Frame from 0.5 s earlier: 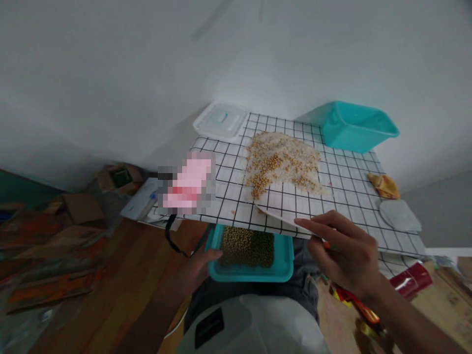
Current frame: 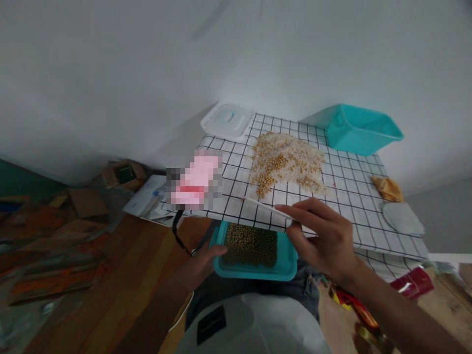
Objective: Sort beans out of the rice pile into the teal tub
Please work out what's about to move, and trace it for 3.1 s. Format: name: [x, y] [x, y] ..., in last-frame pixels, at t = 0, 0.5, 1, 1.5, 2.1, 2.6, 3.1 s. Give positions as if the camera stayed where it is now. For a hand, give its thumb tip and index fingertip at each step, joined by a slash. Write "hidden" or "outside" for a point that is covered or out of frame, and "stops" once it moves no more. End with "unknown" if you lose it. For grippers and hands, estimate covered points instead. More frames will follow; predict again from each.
white slotted plastic scraper: [271, 209] [253, 226] [271, 201] [295, 155] [284, 149] [308, 168] [343, 196]
shallow teal tub of beans: [255, 250] [252, 251] [259, 254] [257, 255] [265, 258] [268, 257] [274, 258]
left hand: [229, 247]/[236, 237] [226, 247]/[235, 236] [233, 249]/[242, 235] [230, 250]/[240, 244] [236, 252]/[243, 238] [240, 251]/[248, 244] [248, 258]/[250, 255]
right hand: [294, 226]/[279, 212] [280, 246]/[264, 232] [295, 212]/[278, 202] [314, 143]/[305, 144] [299, 140]/[290, 140] [330, 170]/[314, 163] [372, 200]/[359, 191]

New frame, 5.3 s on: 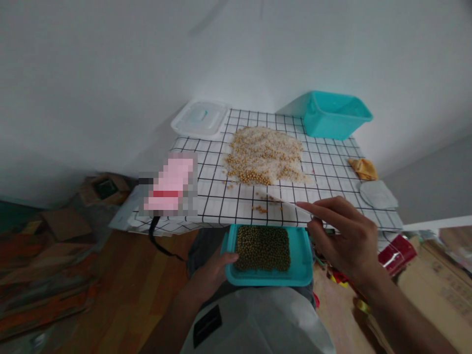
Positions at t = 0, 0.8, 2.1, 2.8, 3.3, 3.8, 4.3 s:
white slotted plastic scraper: [288, 205] [258, 216] [323, 234] [240, 157] [246, 186] [292, 169] [302, 198]
shallow teal tub of beans: hidden [255, 252] [272, 251] [241, 250] [242, 248] [251, 249] [260, 251]
right hand: [312, 220]/[299, 206] [274, 237]/[263, 220] [341, 255]/[331, 236] [253, 156]/[238, 153] [273, 184]/[255, 185] [312, 172]/[299, 162] [327, 209]/[315, 195]

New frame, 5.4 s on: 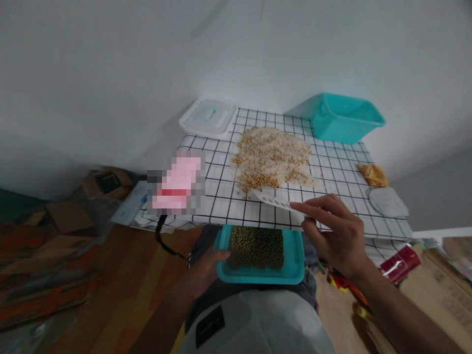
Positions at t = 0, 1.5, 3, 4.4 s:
white slotted plastic scraper: [279, 202] [280, 240] [262, 236] [276, 243]
left hand: [231, 255]/[235, 251] [224, 252]/[235, 241] [227, 254]/[235, 241] [228, 256]/[231, 260]
right hand: [307, 221]/[294, 210] [307, 256]/[293, 246] [281, 260]/[268, 243] [313, 252]/[295, 242]

